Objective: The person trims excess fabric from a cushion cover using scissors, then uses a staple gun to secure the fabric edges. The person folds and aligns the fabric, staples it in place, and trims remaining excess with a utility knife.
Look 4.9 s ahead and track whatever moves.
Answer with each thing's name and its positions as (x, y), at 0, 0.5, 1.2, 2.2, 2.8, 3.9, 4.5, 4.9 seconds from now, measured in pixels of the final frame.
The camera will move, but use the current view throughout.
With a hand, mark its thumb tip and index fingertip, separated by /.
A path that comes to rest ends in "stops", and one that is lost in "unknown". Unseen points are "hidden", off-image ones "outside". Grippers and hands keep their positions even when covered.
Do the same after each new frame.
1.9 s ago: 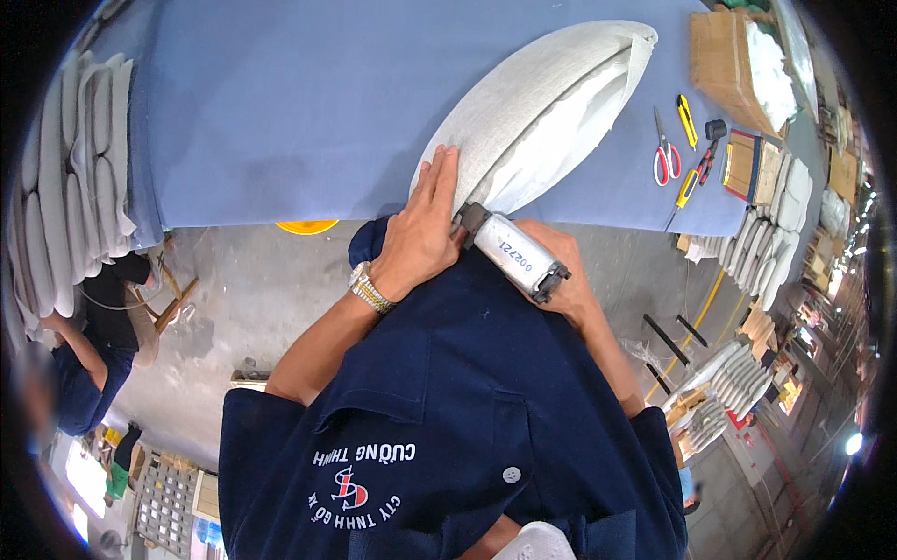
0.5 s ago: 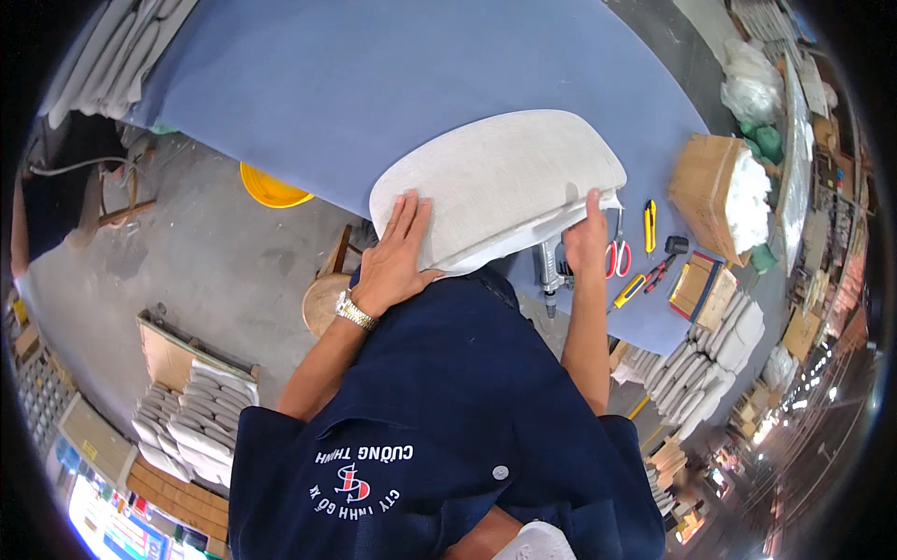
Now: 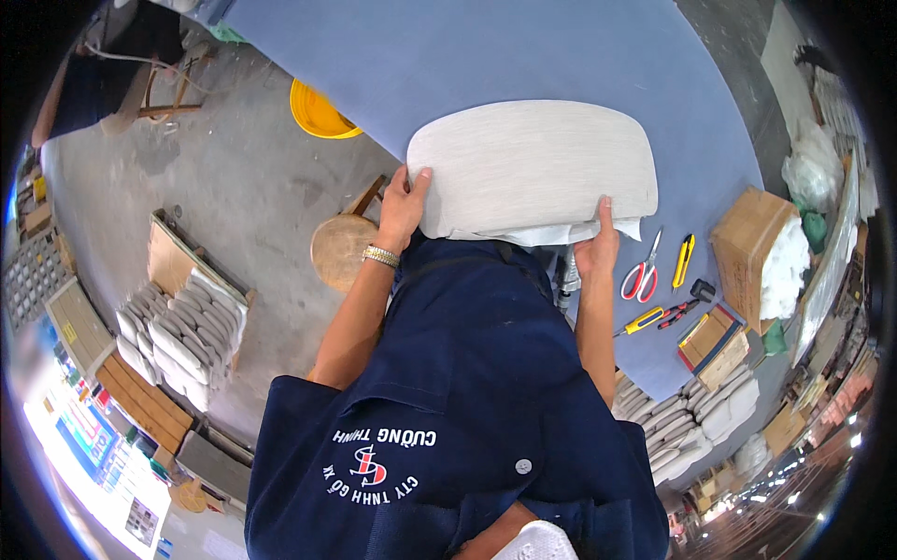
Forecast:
light gray upholstered cushion: (533, 168) (537, 164) (653, 87) (602, 151) (620, 151) (605, 136) (623, 143) (621, 137)
yellow and black utility knife: (684, 260) (684, 260) (684, 260) (684, 260) (672, 247) (730, 194) (724, 138) (717, 129)
left hand: (424, 170)/(414, 166) (415, 143)/(406, 147) (370, 74)/(417, 64) (546, 226)/(538, 176) (609, 125)/(624, 96) (671, 71)/(653, 60) (681, 79)/(666, 70) (672, 72)/(661, 71)
right hand: (603, 198)/(595, 192) (586, 190)/(584, 182) (559, 149)/(531, 105) (615, 248)/(620, 242) (652, 253)/(670, 250) (727, 178)/(716, 154) (717, 111)/(711, 100) (703, 98)/(703, 89)

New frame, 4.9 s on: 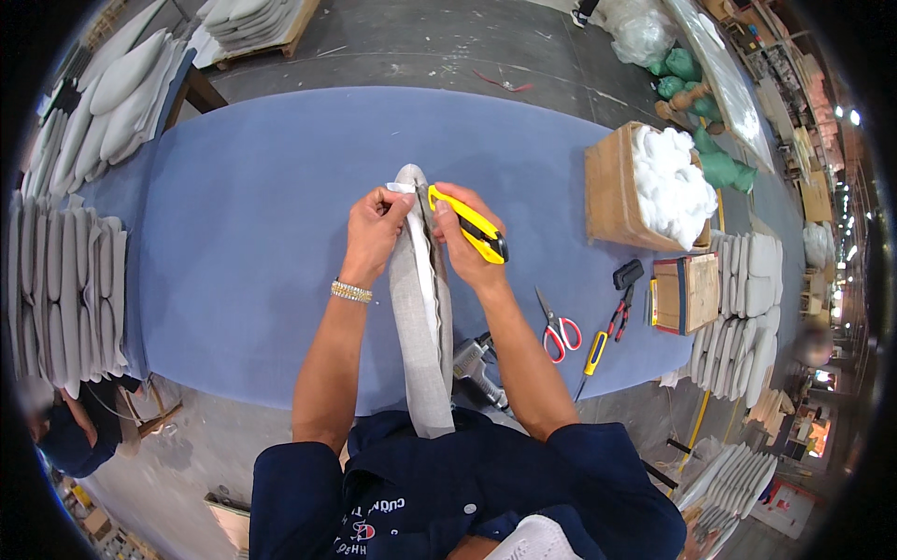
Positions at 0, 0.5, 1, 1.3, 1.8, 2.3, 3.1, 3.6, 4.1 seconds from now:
light gray upholstered cushion: (422, 301) (408, 315) (411, 314) (416, 314) (422, 317) (424, 317) (418, 312) (428, 311) (433, 321)
yellow and black utility knife: (468, 225) (481, 242) (480, 260) (482, 269) (489, 318) (511, 366) (510, 360) (525, 354) (523, 366)
thin strip of gray fabric: hidden hidden hidden hidden hidden hidden (432, 251) (466, 228) (448, 258)
left hand: (412, 197)/(407, 204) (390, 193)/(386, 203) (388, 194)/(383, 207) (395, 199)/(390, 211) (401, 211)/(394, 222) (408, 211)/(398, 209) (441, 259)/(436, 249) (447, 246)/(437, 248) (447, 253)/(440, 256)
right hand: (442, 204)/(441, 187) (427, 218)/(430, 203) (428, 232)/(431, 212) (433, 239)/(434, 220) (445, 285)/(444, 264) (448, 326)/(448, 309) (464, 314)/(465, 297) (478, 308)/(478, 292) (475, 322)/(477, 303)

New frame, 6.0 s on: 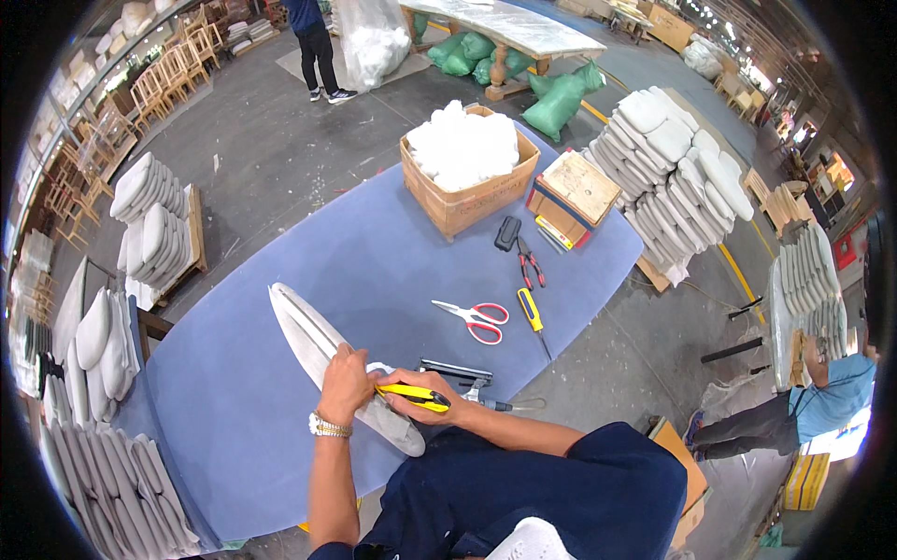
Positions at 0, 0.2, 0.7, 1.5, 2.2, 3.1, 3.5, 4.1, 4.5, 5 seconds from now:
light gray upholstered cushion: (336, 364) (337, 363) (348, 357) (350, 368) (348, 368) (352, 364) (350, 368) (349, 368) (351, 368) (356, 367)
yellow and black utility knife: (413, 396) (411, 396) (427, 376) (441, 408) (441, 407) (445, 412) (451, 425) (438, 408) (445, 420) (454, 431)
thin strip of gray fabric: (376, 368) (376, 366) (374, 332) (351, 348) (375, 370) (382, 361) (375, 364) stops
left hand: (374, 375)/(365, 358) (370, 373)/(365, 360) (365, 340)/(364, 351) (352, 342)/(351, 340) (390, 399)/(376, 409) (388, 370)/(378, 385) (379, 375)/(371, 392) (371, 381)/(363, 401) stops
right hand: (391, 402)/(382, 385) (389, 400)/(379, 383) (399, 382)/(391, 368) (415, 408)/(407, 395) (415, 410)/(407, 394) (425, 415)/(417, 393) (430, 427)/(420, 406) (417, 412)/(407, 389) (423, 423)/(413, 401) (434, 435)/(424, 413)

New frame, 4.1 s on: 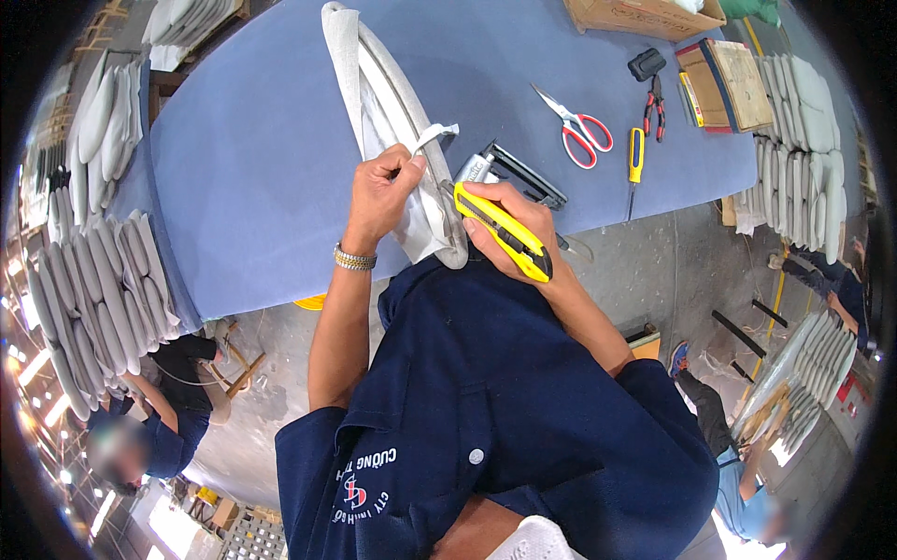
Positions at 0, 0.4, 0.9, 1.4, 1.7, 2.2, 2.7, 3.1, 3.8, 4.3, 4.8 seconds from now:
light gray upholstered cushion: (394, 134) (396, 134) (404, 134) (391, 134) (385, 138) (354, 159) (327, 178) stops
yellow and black utility knife: (502, 231) (502, 248) (507, 267) (506, 282) (499, 284) (561, 147) stops
thin strip of gray fabric: (428, 137) (430, 136) (434, 134) (429, 130) (420, 121) (368, 149) (396, 194) (418, 207) (423, 205) (331, 309) hidden
left hand: (421, 160)/(401, 182) (423, 156)/(407, 182) (421, 151)/(410, 183) (405, 148)/(410, 171) (378, 124)/(381, 161) (319, 168)/(322, 198) (464, 231)/(450, 229) (373, 254)/(379, 261) (431, 233)/(421, 221) (329, 308)/(331, 315) (317, 269)/(317, 267)
right hand: (470, 223)/(469, 188) (471, 238)/(470, 206) (478, 259)/(479, 227) (475, 277)/(474, 245) (466, 280)/(462, 247) (538, 161)/(563, 156) (440, 219)/(419, 187) (455, 202)/(459, 202) (411, 203)/(419, 211) (311, 236)/(303, 226) (305, 280)/(300, 269)

